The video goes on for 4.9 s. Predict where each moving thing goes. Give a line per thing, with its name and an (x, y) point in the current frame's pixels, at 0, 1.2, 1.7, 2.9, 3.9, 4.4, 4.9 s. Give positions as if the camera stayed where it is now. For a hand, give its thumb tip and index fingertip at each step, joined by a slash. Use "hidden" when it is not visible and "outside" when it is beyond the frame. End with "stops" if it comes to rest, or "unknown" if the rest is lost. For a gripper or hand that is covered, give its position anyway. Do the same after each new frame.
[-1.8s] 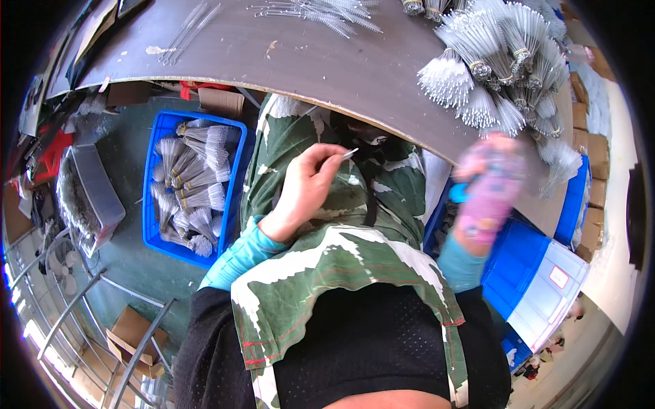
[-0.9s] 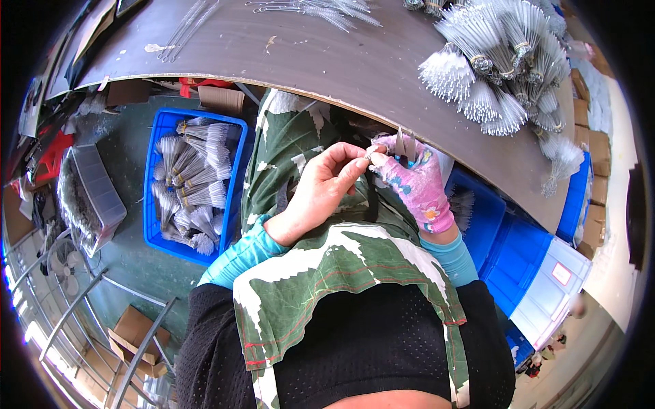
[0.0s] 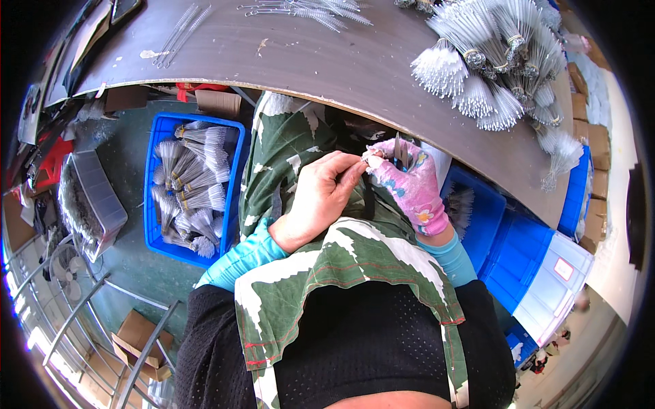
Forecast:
blue-handled scissors: (402, 153) (386, 191) (453, 168) (381, 189) (380, 192) (377, 188) (378, 187)
small wire straw brush: (366, 161) (366, 168) (350, 170) (360, 173) stops
left hand: (363, 169)/(362, 165) (358, 173)/(369, 168) (343, 177)/(351, 181) (349, 179)/(358, 182) (350, 186)/(359, 183) (345, 183)/(352, 179) (348, 182)/(349, 178)
right hand: (375, 159)/(371, 154) (383, 171)/(371, 191) (462, 144)/(445, 142) (377, 176)/(370, 203) (373, 184)/(366, 205) stops

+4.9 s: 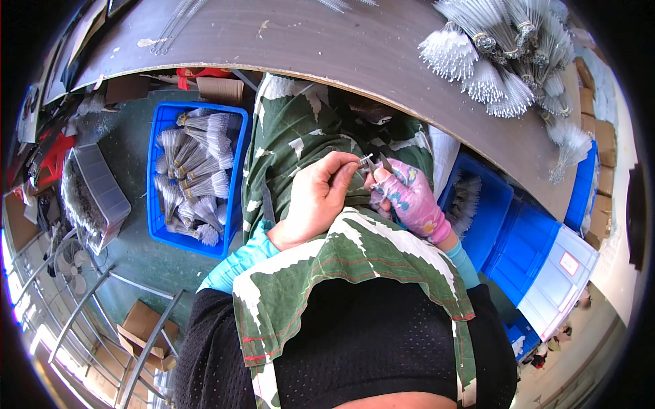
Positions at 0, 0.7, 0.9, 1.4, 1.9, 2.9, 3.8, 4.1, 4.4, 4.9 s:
blue-handled scissors: (385, 172) (382, 173) (382, 174) (398, 146) (392, 144) (399, 152) (397, 152) (417, 147) (413, 151) (402, 157)
left hand: (353, 166)/(355, 162) (354, 162)/(363, 174) (354, 164)/(361, 176) (350, 166)/(360, 157) (355, 171)/(362, 165) (361, 175)/(367, 180) (363, 174)/(371, 182) (367, 173)/(377, 184) (358, 163)/(373, 168) (363, 169)/(373, 175)
right hand: (379, 170)/(372, 185) (380, 171)/(363, 180) (379, 171)/(362, 180) (399, 142)/(382, 152) (373, 154)/(369, 148) (375, 162)/(372, 160) (377, 161)/(376, 160) (395, 146)/(393, 144) (389, 155)/(387, 149) (381, 156)/(378, 153)

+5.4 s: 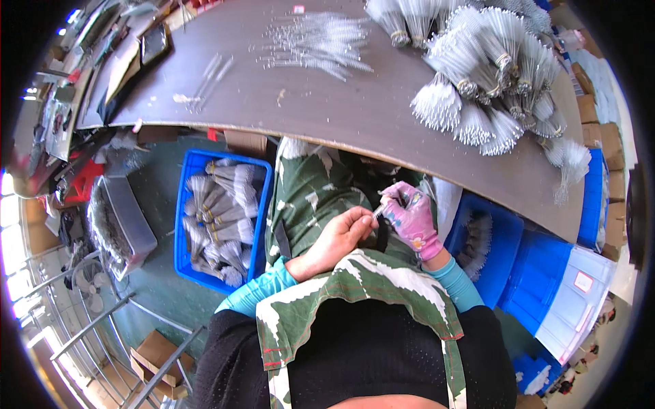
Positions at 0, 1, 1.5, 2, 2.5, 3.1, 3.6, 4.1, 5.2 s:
blue-handled scissors: (401, 199) (415, 193) (493, 184) hidden hidden (441, 171) (421, 174) (399, 177) (402, 153)
banded bundle of white straw brushes: (534, 61) (534, 61) (534, 61) (526, 56) (529, 41) (418, 159) (391, 161) (367, 173) (353, 169)
left hand: (369, 219)/(375, 226) (533, 340)/(545, 314) (502, 359)/(536, 325) (374, 215)/(382, 202) (366, 207)/(374, 195) (409, 209)/(412, 187) (387, 199)/(395, 192) (378, 196)/(372, 167) (376, 194)/(380, 170)
right hand: (387, 198)/(386, 199) (404, 194)/(397, 189) (480, 173)/(474, 170) (491, 39)/(510, 47) (523, 38)/(536, 50) (419, 167)/(413, 159) (401, 124)/(397, 125) (378, 176)/(390, 155) (384, 157)/(379, 148)

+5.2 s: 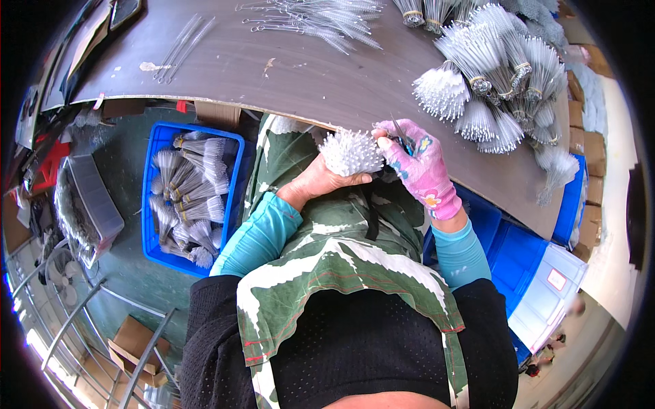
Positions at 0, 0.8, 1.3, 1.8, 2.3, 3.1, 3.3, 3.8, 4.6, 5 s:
blue-handled scissors: (405, 141) (395, 135) (387, 136) (391, 137) (387, 139) outside (250, 20) (293, 100) (309, 40) outside
banded bundle of white straw brushes: (351, 154) (345, 153) (344, 155) (346, 157) (344, 159) (195, 144) (179, 144) (198, 149) (148, 158) (169, 169)
small wire straw brush: hidden hidden hidden hidden (368, 139) (198, 41) stops
small wire straw brush: hidden hidden hidden hidden hidden hidden hidden hidden (287, 99) (277, 117)
small wire straw brush: hidden hidden hidden hidden hidden hidden hidden (269, 123) (259, 81) (214, 36)
left hand: (368, 179)/(373, 154) (368, 180)/(373, 146) (368, 185)/(377, 149) (366, 185)/(372, 138) (364, 189)/(373, 172) (298, 170)/(295, 155) (291, 167)/(288, 150) (306, 175)/(305, 143) (284, 145)/(282, 130) (273, 163)/(269, 150)
right hand: (385, 143)/(380, 132) (383, 141)/(378, 133) (378, 148)/(375, 136) (379, 145)/(374, 138) (370, 141)/(372, 134) (234, 5)/(236, 15) (234, 35)/(239, 36) (276, 89)/(271, 80) (282, 44)/(283, 46) outside

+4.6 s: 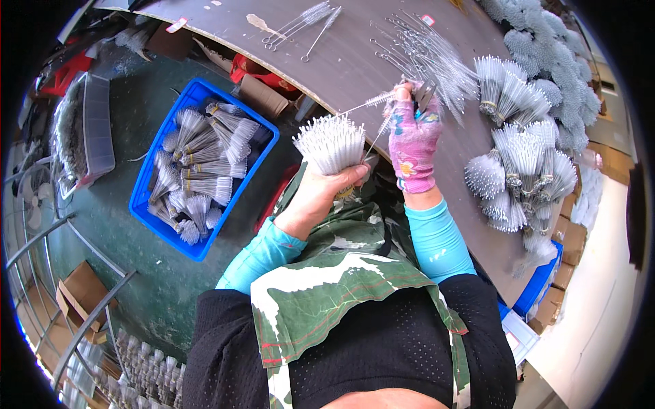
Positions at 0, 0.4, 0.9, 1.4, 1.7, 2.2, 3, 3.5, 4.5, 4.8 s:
blue-handled scissors: (424, 97) (395, 20) (412, 53) (459, 154) (493, 175) (495, 197) (478, 158) (446, 93) (462, 168) (455, 185)
banded bundle of white straw brushes: (332, 148) (305, 160) (290, 163) (350, 152) (380, 154) (424, 148) (393, 144) (303, 56) (384, 152) (390, 169)
small wire straw brush: (380, 133) (357, 140) (336, 126) (399, 148) (407, 133) (417, 144) (433, 162) (346, 42) (326, 36) (326, 36)
small wire straw brush: (364, 104) (338, 37) (361, 81) (412, 159) (448, 173) (464, 184) (435, 169) (415, 169) (421, 191) (427, 185)
left hand: (363, 171)/(361, 156) (339, 179)/(335, 166) (331, 185)/(329, 160) (378, 178)/(380, 163) (397, 180)/(398, 167) (426, 175)/(419, 151) (408, 175)/(407, 159) (322, 81)/(307, 54) (406, 181)/(405, 165) (407, 198)/(408, 184)
right hand: (402, 87)/(399, 88) (377, 8)/(374, 15) (394, 52)/(387, 50) (441, 151)/(439, 144) (482, 168)/(481, 162) (481, 185)/(480, 178) (464, 155)/(461, 147) (427, 81)/(421, 78) (443, 165)/(444, 162) (439, 182)/(439, 175)

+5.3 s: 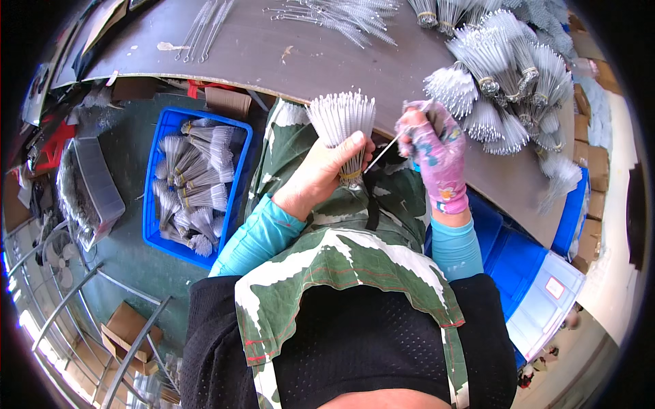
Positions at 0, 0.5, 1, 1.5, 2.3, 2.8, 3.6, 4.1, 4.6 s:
blue-handled scissors: (432, 125) (407, 140) (392, 143) (404, 138) (377, 122) (449, 65) (347, 101) (369, 117) (391, 56)
banded bundle of white straw brushes: (345, 131) (351, 136) (349, 137) (346, 137) (340, 137) (332, 130) (331, 135) (335, 138) (333, 131)
small bunch of wire straw brushes: hidden hidden hidden hidden (358, 125) (377, 51) (284, 51) stops
small wire straw brush: hidden hidden hidden hidden hidden hidden hidden (340, 119) (322, 55)
left hand: (363, 136)/(368, 136) (360, 137)/(372, 139) (368, 148)/(374, 139) (362, 161)/(359, 136) (357, 161)/(352, 125) (345, 155)/(340, 121) (341, 158)/(341, 113) (343, 163)/(346, 127) (343, 156)/(340, 121)
right hand: (406, 118)/(401, 116) (389, 133)/(387, 130) (377, 141)/(379, 142) (394, 140)/(390, 132) (367, 130)/(362, 120) (432, 41)/(427, 35) (340, 112)/(335, 105) (359, 105)/(354, 97) (368, 50)/(369, 50)

